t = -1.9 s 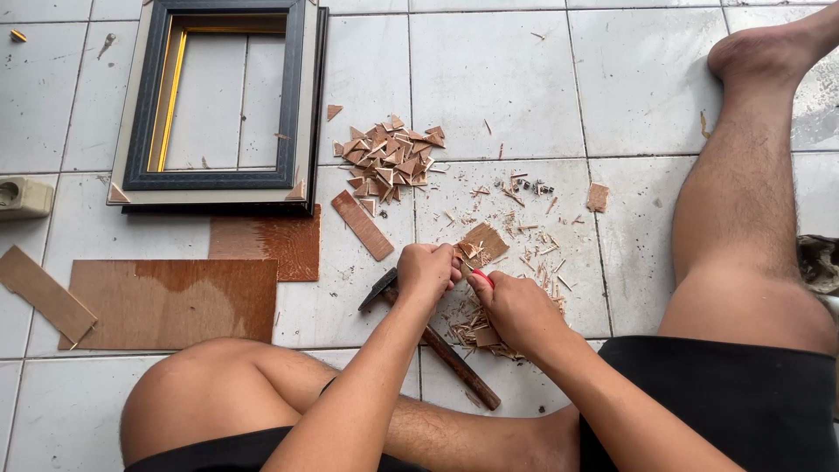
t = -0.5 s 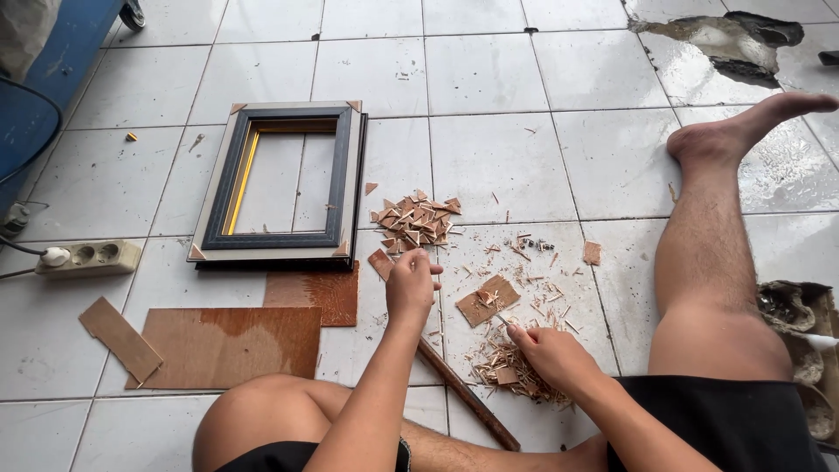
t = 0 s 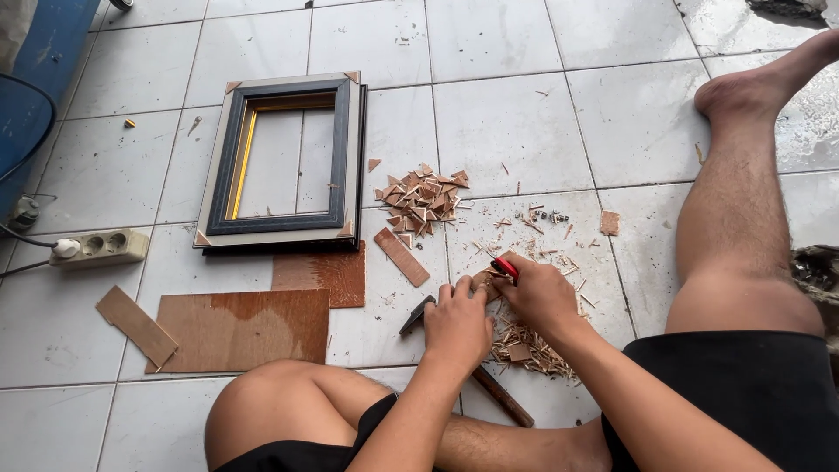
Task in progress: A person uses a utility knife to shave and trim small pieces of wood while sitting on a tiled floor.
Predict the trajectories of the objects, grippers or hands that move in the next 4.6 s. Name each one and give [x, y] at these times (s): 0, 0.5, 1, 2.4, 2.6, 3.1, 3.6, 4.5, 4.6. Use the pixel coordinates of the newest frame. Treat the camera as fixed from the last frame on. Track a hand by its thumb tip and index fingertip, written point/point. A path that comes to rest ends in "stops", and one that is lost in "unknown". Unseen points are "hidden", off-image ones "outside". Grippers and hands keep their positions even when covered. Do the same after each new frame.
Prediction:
red utility knife: [503, 267] [514, 282] [518, 303] [506, 308] [505, 307] [525, 285] [508, 284] [509, 307] [509, 307]
small wood chip: [480, 281] [485, 293] [481, 294] [479, 299] [480, 299] [495, 286] [489, 291] [481, 285] [482, 286]
left hand: [485, 320]/[481, 291] [481, 295]/[482, 293] [473, 296]/[482, 309] [469, 296]/[478, 309] [470, 295]/[478, 308] [490, 293]/[492, 297] [480, 289]/[483, 297] [475, 283]/[481, 293] [475, 283]/[480, 293]
right hand: [560, 172]/[567, 163] [537, 234]/[539, 233] [511, 298]/[518, 313] [502, 308]/[519, 323] [499, 308]/[513, 323] [501, 293]/[508, 299] [493, 298]/[491, 302] [507, 304]/[517, 323] [506, 305]/[518, 323]

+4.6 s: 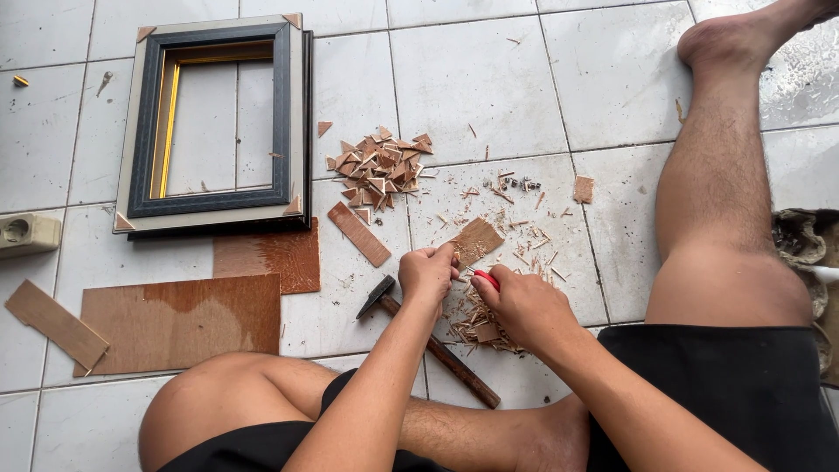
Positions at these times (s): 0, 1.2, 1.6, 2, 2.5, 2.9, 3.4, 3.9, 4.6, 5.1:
red utility knife: [484, 278] [483, 275] [483, 273] [482, 274] [482, 276] [476, 271] [475, 268] [488, 279] [488, 263] [440, 190]
small wood chip: [455, 256] [455, 256] [456, 255] [457, 255] [457, 256] [457, 256] [456, 254] [456, 258] [459, 280] [407, 189]
left hand: [448, 253]/[454, 263] [449, 254]/[456, 261] [450, 252]/[455, 261] [449, 251]/[455, 262] [449, 252]/[455, 261] [449, 252]/[455, 262] [449, 252]/[456, 263] [449, 252]/[455, 264] [407, 316]/[414, 338] [417, 303]/[420, 305]
right hand: [480, 277]/[493, 294] [477, 274]/[492, 301] [480, 271]/[494, 297] [477, 273]/[492, 301] [478, 274]/[492, 300] [473, 272]/[490, 292] [471, 270]/[491, 289] [485, 280]/[503, 305] [461, 278]/[471, 283] [416, 186]/[417, 194]

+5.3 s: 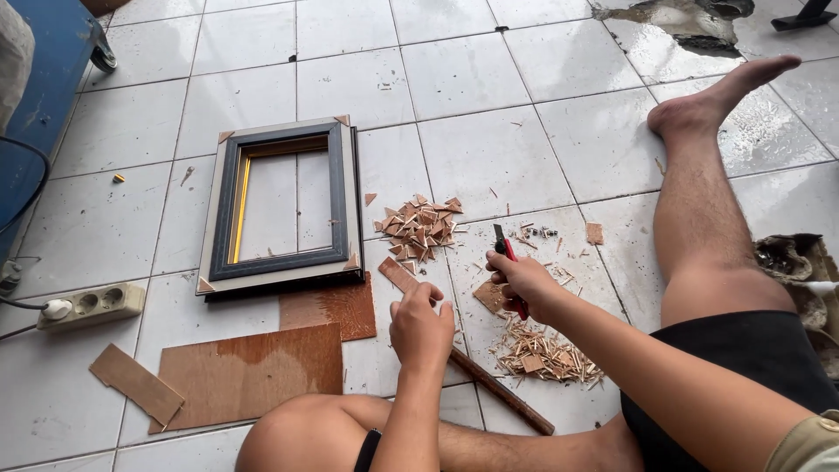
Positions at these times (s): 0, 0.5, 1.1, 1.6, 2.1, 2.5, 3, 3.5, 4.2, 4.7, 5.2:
red utility knife: [506, 256] [542, 264] [544, 278] [535, 274] [535, 275] [509, 284] [508, 304] [506, 292] [532, 283] [525, 278] [516, 305]
narrow plywood strip: [402, 279] [425, 281] [413, 285] [444, 278] [478, 283] [472, 288] [470, 289] [469, 285] [494, 287] [495, 270] [474, 285]
left hand: [444, 307]/[439, 303] [447, 320]/[442, 310] [428, 303]/[400, 290] [439, 295]/[441, 287] [484, 290]/[481, 287] [483, 297]/[477, 298] [482, 297]/[477, 299] [484, 297]/[476, 300] [479, 279]/[488, 271] [507, 304]/[516, 323] [474, 287]/[464, 305]
right hand: [489, 255]/[490, 268] [527, 279]/[529, 288] [535, 290]/[537, 292] [531, 283]/[531, 273] [523, 282]/[525, 295] [509, 284]/[513, 308] [506, 302]/[518, 331] [507, 292]/[519, 323] [513, 300]/[515, 295] [510, 282]/[510, 293] [512, 307]/[519, 314]

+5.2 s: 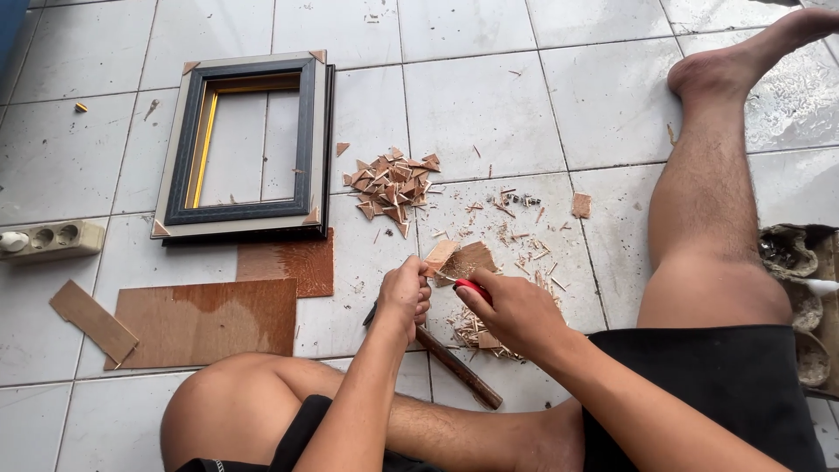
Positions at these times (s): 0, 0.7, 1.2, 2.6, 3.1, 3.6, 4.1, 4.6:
red utility knife: [469, 286] [463, 282] [473, 264] [469, 255] [471, 266] [497, 251] [487, 248] [470, 265]
left hand: [427, 263]/[410, 282] [427, 263]/[418, 279] [428, 265]/[418, 280] [419, 262]/[398, 279] [430, 264]/[410, 281] [433, 271]/[420, 285] [447, 287]/[431, 254] [448, 272]/[448, 268]
right hand: [462, 290]/[474, 295] [458, 286]/[480, 296] [469, 267]/[492, 280] [468, 254]/[490, 269] [465, 270]/[489, 282] [483, 249]/[488, 273] [490, 268]/[480, 240] [471, 268]/[475, 290]

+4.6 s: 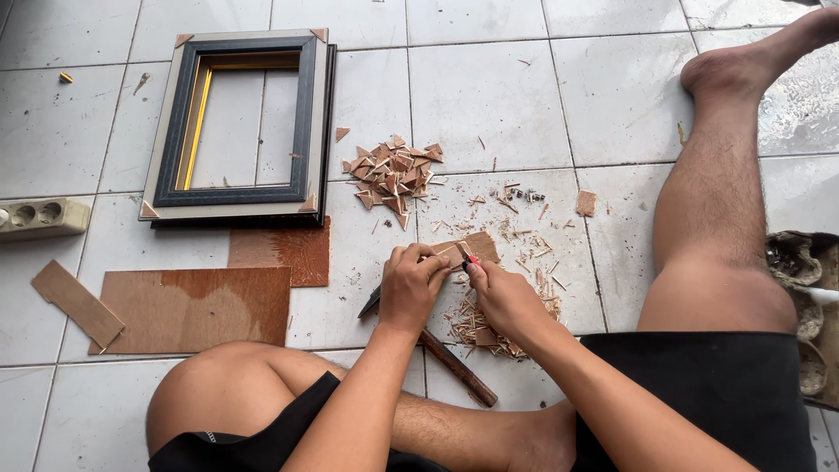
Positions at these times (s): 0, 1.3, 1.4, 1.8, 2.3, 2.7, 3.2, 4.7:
red utility knife: [471, 262] [470, 281] [473, 286] [498, 262] [490, 259] [533, 237] [501, 251] [499, 287]
narrow plywood strip: [444, 256] [447, 257] [448, 258] [454, 279] [452, 282] [449, 278] [458, 269] [455, 269]
small square plywood piece: hidden hidden hidden hidden [474, 273] [512, 261] hidden [511, 261]
rectangular plywood backing piece: [476, 249] [476, 249] [476, 249] [476, 249] [476, 249] [476, 249] [477, 286] [479, 290]
left hand: [447, 268]/[448, 264] [444, 270]/[440, 272] [444, 271]/[439, 271] [450, 293]/[446, 267] [451, 280]/[452, 275] stops
right hand: [472, 265]/[474, 288] [470, 283]/[485, 308] [473, 291]/[490, 315] [482, 283]/[491, 284] [474, 278]/[481, 275] [525, 261]/[526, 250] [494, 276]/[505, 259] [489, 301]/[507, 323]

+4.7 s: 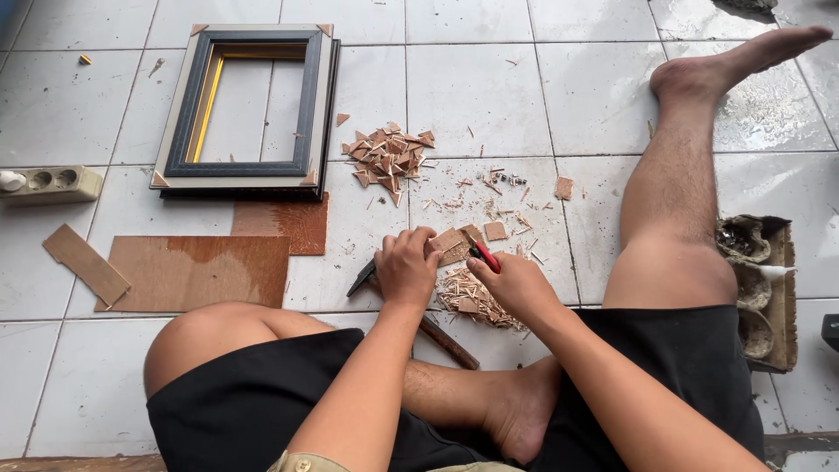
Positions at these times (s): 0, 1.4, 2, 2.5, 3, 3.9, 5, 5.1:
red utility knife: [482, 254] [513, 217] [455, 247] [456, 255] [483, 253] [473, 225] [452, 237] [449, 238]
narrow plywood strip: [444, 243] [435, 241] [440, 239] [441, 239] [435, 244] [410, 234] [429, 233] [428, 234]
left hand: [437, 254]/[432, 238] [422, 259]/[429, 243] [438, 254]/[436, 250] [435, 250]/[432, 250] [431, 258]/[428, 241] [412, 241]/[415, 232] [437, 244]/[434, 246] [439, 241]/[438, 247]
right hand: [473, 266]/[490, 289] [497, 228]/[499, 224] [456, 252]/[466, 272] [458, 259]/[469, 284] [472, 262]/[488, 286] [458, 243]/[457, 242] [451, 242]/[461, 261] [451, 246]/[462, 265]

